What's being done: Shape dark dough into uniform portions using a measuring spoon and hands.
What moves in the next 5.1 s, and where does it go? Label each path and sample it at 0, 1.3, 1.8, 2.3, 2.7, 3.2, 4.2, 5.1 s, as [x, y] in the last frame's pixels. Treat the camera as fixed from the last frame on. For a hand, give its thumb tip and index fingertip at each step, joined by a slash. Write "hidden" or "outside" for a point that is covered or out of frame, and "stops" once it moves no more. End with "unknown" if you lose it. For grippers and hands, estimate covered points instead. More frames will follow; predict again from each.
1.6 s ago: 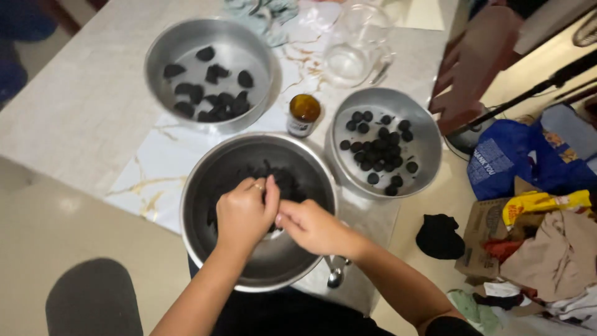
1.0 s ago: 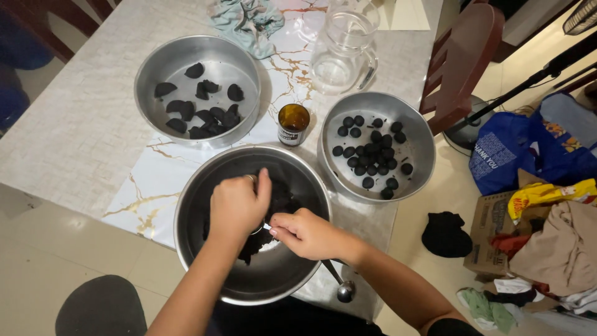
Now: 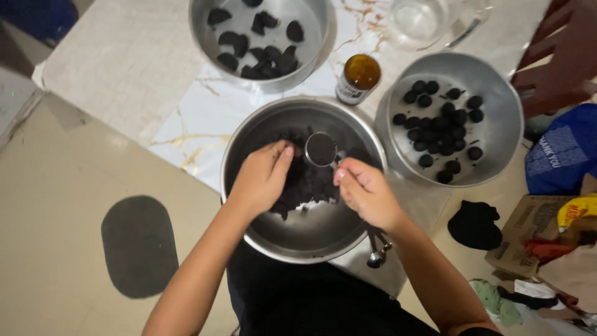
metal measuring spoon set: [334, 165] [340, 170] [340, 170] [341, 169] [348, 166] [372, 155] [367, 158] [358, 168]
dark dough portion: [321, 149] [331, 149] [332, 149] [332, 149] [337, 146] [367, 134] [362, 137] [350, 152]
left hand: [289, 151]/[290, 157] [226, 118]/[266, 144] [235, 121]/[266, 141] [249, 128]/[272, 154] [258, 132]/[283, 138] [317, 204]/[342, 163] [318, 193]/[338, 155] [320, 196]/[333, 153]
right hand: [341, 172]/[339, 185] [349, 173]/[344, 185] [349, 172]/[345, 185] [351, 172]/[346, 184] [352, 172]/[348, 184] [380, 164]/[369, 173] [374, 166]/[365, 177] [369, 170]/[362, 179]

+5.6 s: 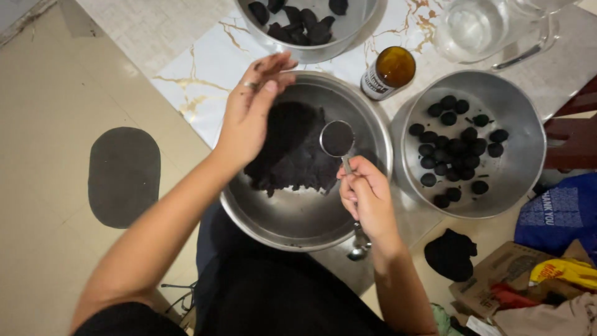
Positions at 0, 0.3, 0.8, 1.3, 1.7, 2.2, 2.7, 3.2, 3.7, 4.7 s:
metal measuring spoon set: [345, 161] [317, 165] [315, 163] [313, 158] [318, 259] [294, 189] [308, 175] [324, 165] [339, 172] [333, 180]
dark dough portion: [337, 138] [302, 144] [301, 142] [302, 136] [299, 142] [296, 150] [292, 158] [315, 149] [325, 156] [315, 165]
left hand: [278, 84]/[284, 52] [274, 103]/[298, 103] [272, 97]/[313, 127] [254, 116]/[307, 107] [308, 157]/[266, 75] [331, 144]/[325, 91] [299, 79]/[347, 133] [254, 117]/[311, 77] [312, 186]/[328, 118] [216, 116]/[310, 107]
right hand: [355, 174]/[347, 175] [328, 174]/[318, 176] [321, 171]/[315, 179] [315, 166]/[312, 171] [311, 194]/[305, 185] [296, 185]/[292, 190] [313, 181]/[313, 197] [331, 170]/[327, 186] [351, 177]/[350, 192] [344, 186]/[345, 202]

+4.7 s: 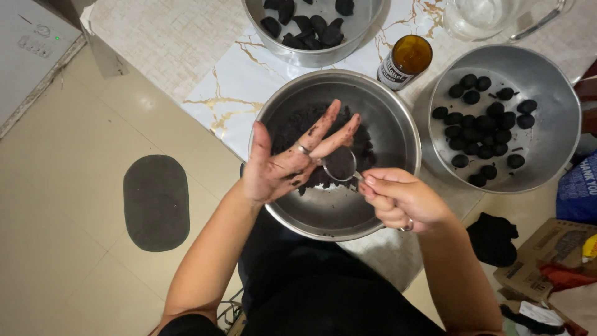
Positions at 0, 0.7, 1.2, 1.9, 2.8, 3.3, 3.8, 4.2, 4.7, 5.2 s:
metal measuring spoon set: [358, 175] [343, 186] [350, 178] [351, 183] [344, 174] [347, 188] [342, 182] [357, 177] [372, 162] [367, 164]
dark dough portion: [340, 163] [330, 169] [333, 162] [332, 168] [328, 157] [333, 158] [339, 159] [343, 160] [363, 142] [356, 144]
left hand: [252, 126]/[333, 108] [318, 136]/[343, 90] [277, 99]/[350, 84] [297, 124]/[323, 79] [324, 83]/[325, 106] [375, 142]/[353, 152] [358, 125]/[342, 146] [332, 86]/[319, 114] [336, 140]/[326, 119] [344, 182]/[356, 133]
right hand: [370, 180]/[374, 195] [352, 189]/[353, 207] [360, 184]/[362, 200] [364, 186]/[365, 203] [346, 182]/[347, 196] [347, 187]/[347, 197] [339, 190]/[344, 196] [358, 186]/[358, 193] [380, 169]/[377, 186] [373, 173]/[372, 187]

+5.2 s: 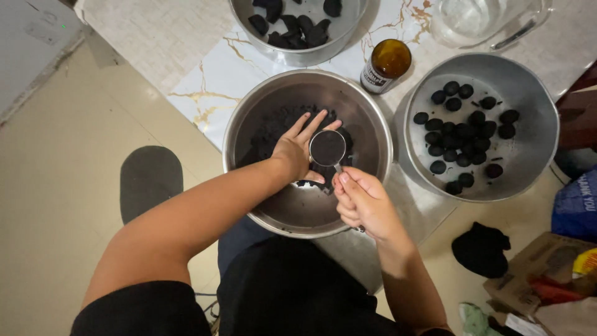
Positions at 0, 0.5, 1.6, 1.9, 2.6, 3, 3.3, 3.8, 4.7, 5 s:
metal measuring spoon set: [338, 168] [339, 167] [341, 163] [351, 159] [342, 166] [341, 158] [348, 159] [350, 164] [337, 176] [349, 179]
dark dough portion: [327, 147] [331, 143] [331, 141] [342, 137] [327, 142] [302, 115] [286, 98] [301, 114] [276, 7] hidden
left hand: [322, 185]/[337, 138] [289, 133]/[316, 94] [307, 158]/[307, 113] [307, 184]/[318, 140] [343, 151]/[361, 166] [319, 125]/[316, 115] [285, 101]/[289, 106] [303, 131]/[324, 118] [272, 100]/[284, 85] [255, 131]/[255, 112]
right hand: [342, 177]/[341, 191] [344, 172]/[342, 188] [346, 171]/[342, 186] [356, 167]/[352, 182] [348, 176]/[345, 190] [346, 170]/[346, 184] [349, 171]/[348, 183] [353, 175]/[351, 188] [343, 189]/[330, 191] [358, 195]/[355, 181]

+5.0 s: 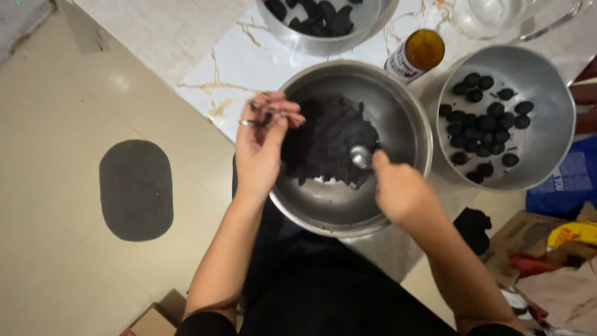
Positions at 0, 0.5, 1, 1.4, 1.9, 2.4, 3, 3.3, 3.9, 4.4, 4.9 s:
metal measuring spoon set: [371, 164] [358, 167] [343, 169] [354, 162] [369, 153] [373, 149] [360, 180] [364, 173] [392, 248] [367, 155] [355, 168]
dark dough portion: hidden hidden [320, 159] [335, 148] [357, 134] [361, 129] hidden hidden hidden [353, 141] hidden
left hand: [283, 116]/[282, 95] [256, 125]/[247, 106] [295, 128]/[319, 128] [362, 131]/[346, 152] [349, 98]/[340, 100] [337, 118]/[347, 101] [402, 141]/[380, 129] [415, 125]/[394, 100] [412, 127]/[402, 72] [392, 65]/[373, 4] [413, 106]/[413, 47]
right hand: [382, 180]/[378, 166] [368, 180]/[367, 178] [356, 171]/[351, 172] [352, 184]/[344, 176] [374, 159]/[369, 174] [377, 156]/[371, 169] [364, 171]/[362, 179] [368, 171]/[363, 174] [373, 162]/[363, 154] [363, 165]/[362, 175] [355, 175]/[368, 177]

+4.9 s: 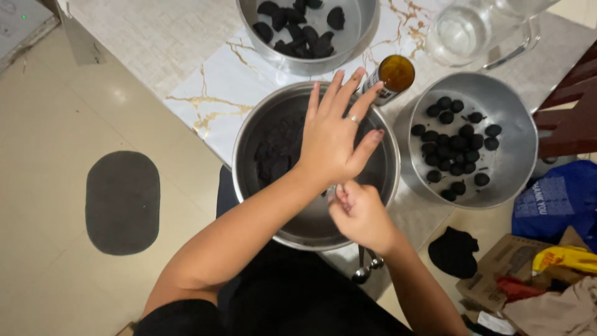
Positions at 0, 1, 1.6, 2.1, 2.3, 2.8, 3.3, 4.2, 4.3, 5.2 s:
metal measuring spoon set: [334, 190] [360, 258] [351, 176] [359, 171] [360, 173] [376, 168] [366, 168] [351, 171] [348, 173] [356, 173]
dark dough portion: hidden hidden [343, 154] [354, 149] [355, 151] [374, 146] [361, 147] [343, 146] [342, 149] [316, 116]
left hand: [380, 135]/[378, 85] [348, 206]/[338, 173] [328, 165]/[337, 178] [313, 191]/[322, 147] [317, 196]/[329, 152] [346, 149]/[327, 145] [322, 195]/[335, 161] [354, 159]/[367, 173] [352, 157]/[361, 171] [311, 132]/[327, 110]
right hand: [334, 198]/[346, 200] [334, 207]/[336, 202] [340, 205]/[355, 204] [344, 199]/[364, 196] [346, 198]/[366, 195] [358, 195]/[378, 192] [352, 195]/[370, 194] [338, 198]/[357, 194] [337, 201]/[357, 196] [345, 199]/[363, 196]

